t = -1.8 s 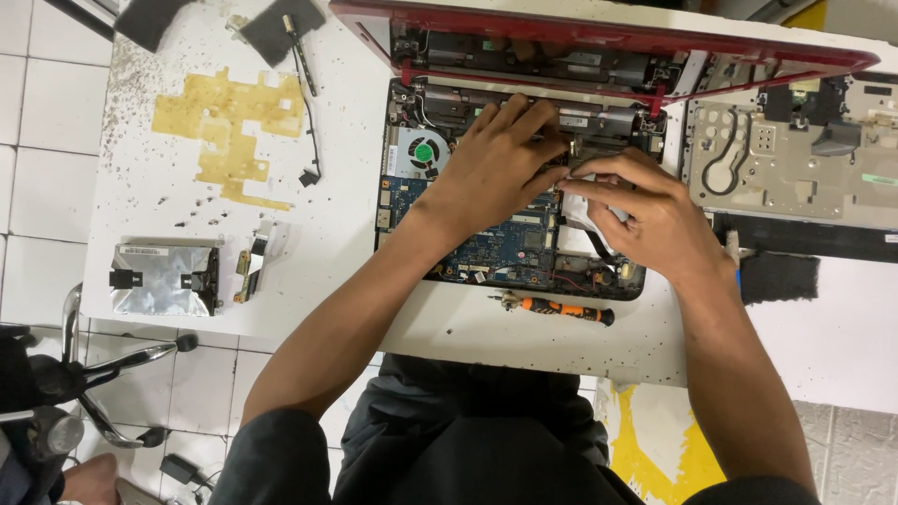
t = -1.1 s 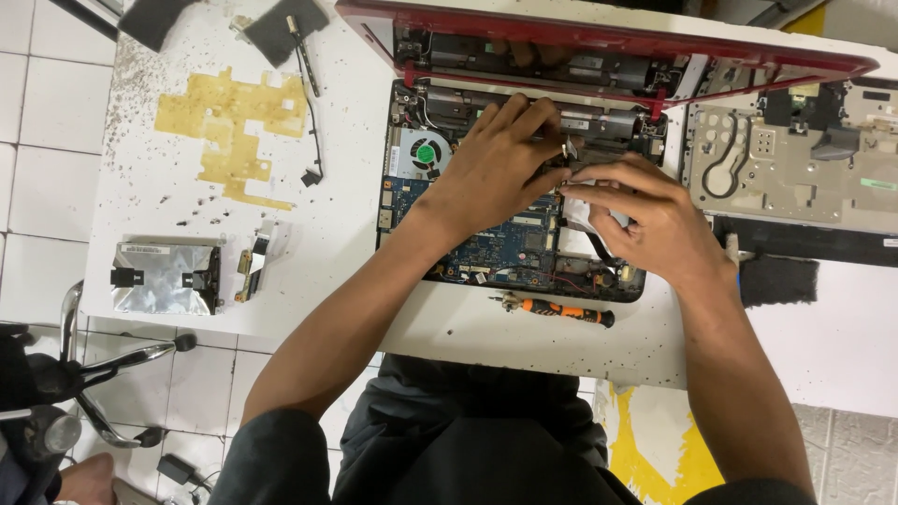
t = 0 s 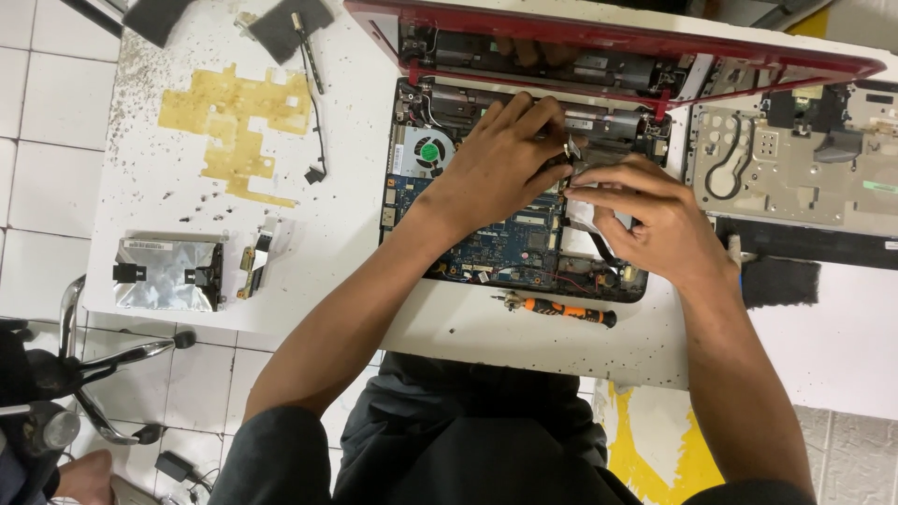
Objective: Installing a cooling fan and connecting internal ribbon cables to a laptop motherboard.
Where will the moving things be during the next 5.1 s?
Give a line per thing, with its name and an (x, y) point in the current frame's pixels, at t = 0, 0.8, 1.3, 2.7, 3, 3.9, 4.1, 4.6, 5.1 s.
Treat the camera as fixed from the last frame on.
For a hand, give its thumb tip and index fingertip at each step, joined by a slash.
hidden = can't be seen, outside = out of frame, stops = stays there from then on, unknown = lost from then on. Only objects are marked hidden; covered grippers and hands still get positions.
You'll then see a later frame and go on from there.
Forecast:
left hand: (566, 166)/(557, 156) (568, 167)/(561, 152) (568, 171)/(559, 152) (572, 174)/(567, 149) (572, 174)/(571, 143) (568, 177)/(554, 157) (571, 176)/(556, 157) (578, 165)/(575, 151) (581, 160)/(571, 152)

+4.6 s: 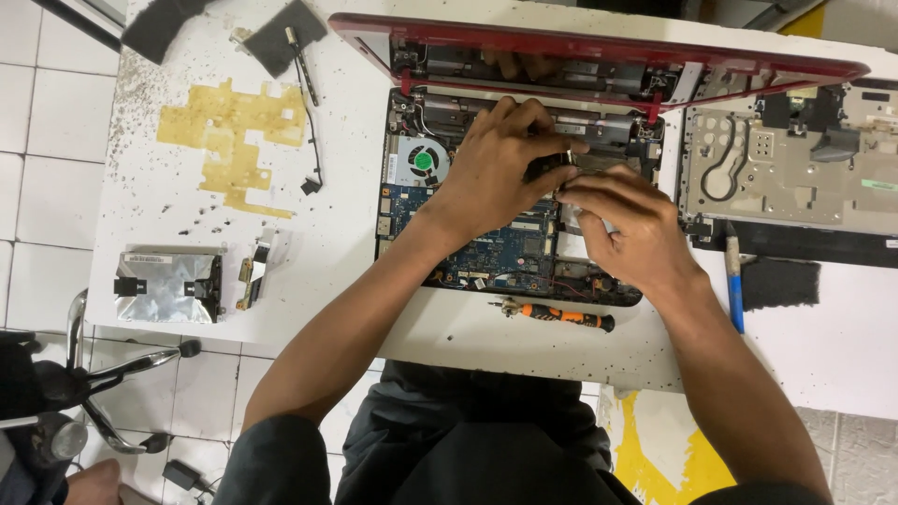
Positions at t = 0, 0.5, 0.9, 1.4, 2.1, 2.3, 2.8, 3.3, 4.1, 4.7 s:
black ribbon cable with silver connector: (568, 156) (573, 149) (571, 148) (562, 154) (565, 154) (586, 151) (596, 162) stops
left hand: (570, 170)/(566, 156) (573, 165)/(563, 158) (572, 165)/(564, 158) (559, 175)/(558, 157) (565, 172)/(566, 155) (575, 150)/(572, 152) (547, 147)/(565, 144) (538, 148)/(566, 156) (544, 160)/(577, 148) (536, 156)/(560, 156)
right hand: (590, 197)/(557, 204) (587, 194)/(555, 200) (587, 190)/(555, 200) (585, 203)/(559, 206) (585, 202)/(559, 199) (595, 177)/(591, 169) (619, 162)/(615, 158) (620, 168)/(599, 155) (610, 170)/(597, 159) (611, 174)/(601, 157)

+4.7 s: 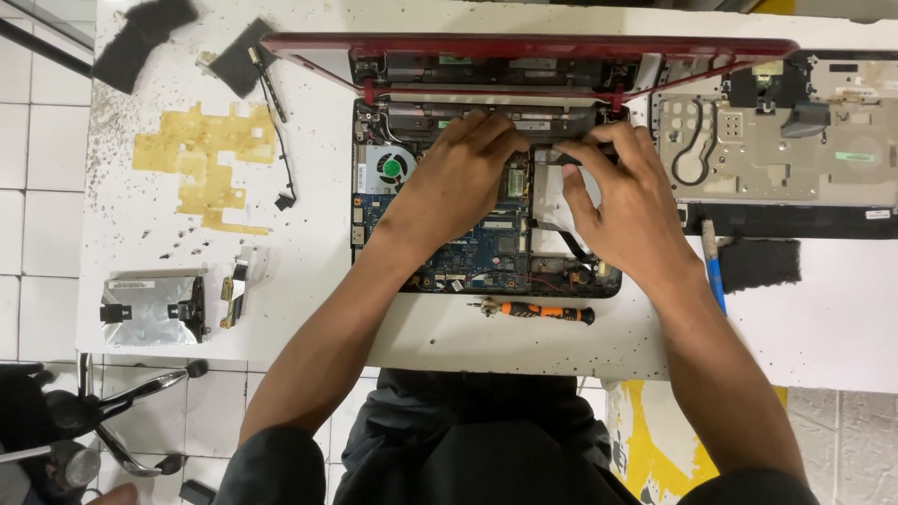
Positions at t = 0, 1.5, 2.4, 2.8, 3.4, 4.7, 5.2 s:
left hand: (499, 155)/(522, 153) (488, 176)/(531, 161) (486, 171)/(518, 156) (481, 167)/(525, 164) (489, 177)/(523, 174) (496, 183)/(519, 179) (500, 192)/(514, 174)
right hand: (571, 166)/(561, 151) (563, 173)/(561, 142) (563, 172)/(562, 145) (570, 168)/(562, 155) (570, 165)/(557, 150) (593, 165)/(574, 148) (581, 173)/(570, 142)

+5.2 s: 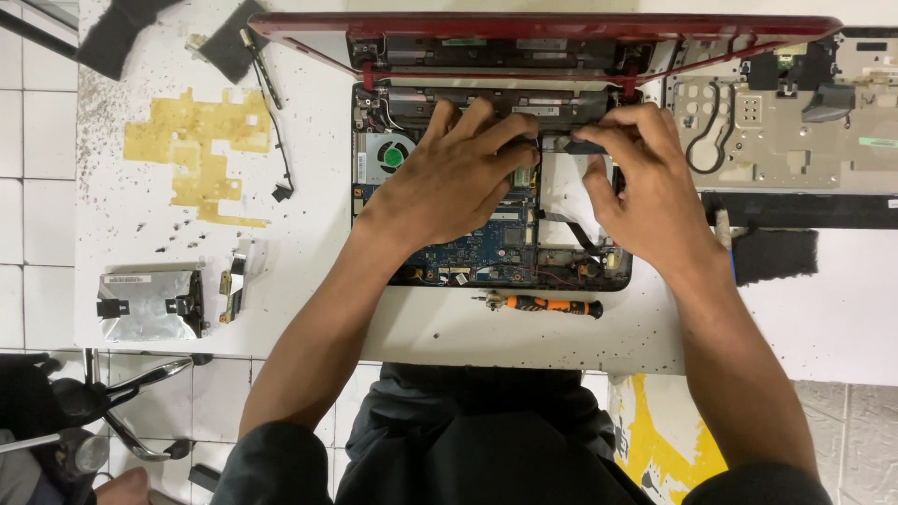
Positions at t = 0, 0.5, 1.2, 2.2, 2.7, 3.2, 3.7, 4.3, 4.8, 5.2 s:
left hand: (507, 182)/(521, 163) (518, 192)/(534, 163) (525, 198)/(530, 163) (536, 194)/(540, 162) (538, 194)/(544, 159) (535, 198)/(539, 162) (534, 194)/(540, 165) (538, 197)/(540, 161) (538, 199)/(540, 159) (507, 163)/(519, 148)
right hand: (592, 161)/(581, 129) (587, 163)/(581, 132) (584, 165)/(579, 130) (604, 152)/(597, 125) (629, 150)/(612, 130) (608, 173)/(608, 148) (591, 179)/(581, 165) (684, 138)/(648, 117) (657, 140)/(627, 113) (658, 135)/(631, 119)

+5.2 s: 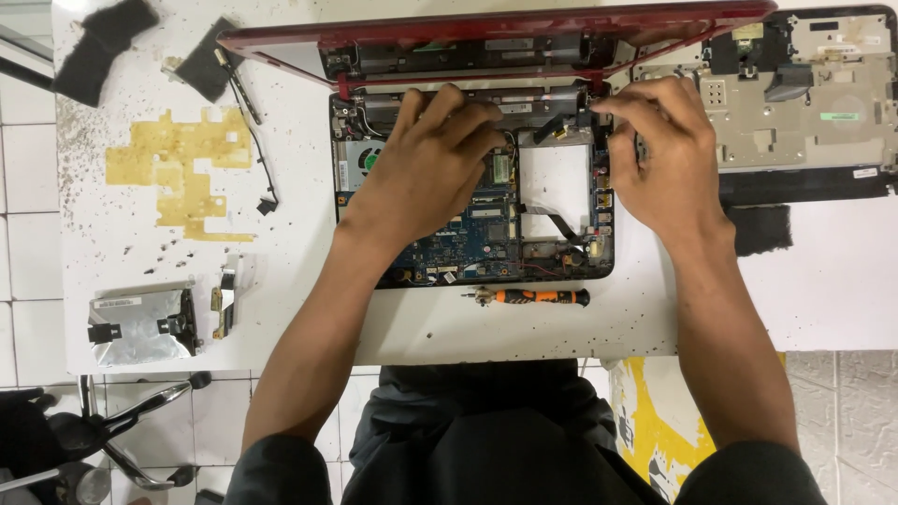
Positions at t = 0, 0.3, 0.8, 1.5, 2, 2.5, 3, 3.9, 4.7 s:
black ribbon cable with silver connector: (550, 128) (546, 132) (489, 144) (480, 146) (471, 144) stops
left hand: (481, 159)/(492, 144) (464, 150)/(480, 146) (447, 145)/(473, 133) (458, 149)/(465, 149) (457, 150)/(454, 139) (448, 149)/(446, 156) (443, 152)/(442, 162) (442, 148)/(434, 159) (419, 162)/(440, 163)
right hand: (624, 122)/(597, 108) (579, 152)/(550, 148) (527, 174)/(509, 147) (484, 154)/(487, 139) (471, 150)/(475, 130) (472, 159)/(475, 149) (467, 160)/(473, 153) (472, 166)/(476, 156) (466, 160)/(474, 150)

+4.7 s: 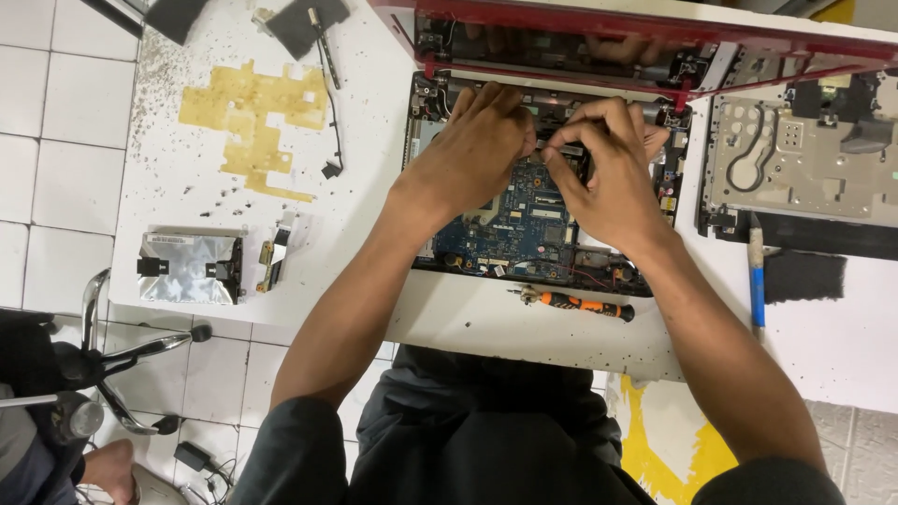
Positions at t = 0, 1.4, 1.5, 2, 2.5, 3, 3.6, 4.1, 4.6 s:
left hand: (496, 152)/(518, 156) (504, 144)/(519, 128) (506, 140)/(517, 127) (501, 144)/(524, 135) (505, 136)/(521, 124) (511, 142)/(523, 137) (507, 146)/(522, 138) (503, 144)/(523, 137) (500, 149)/(522, 132)

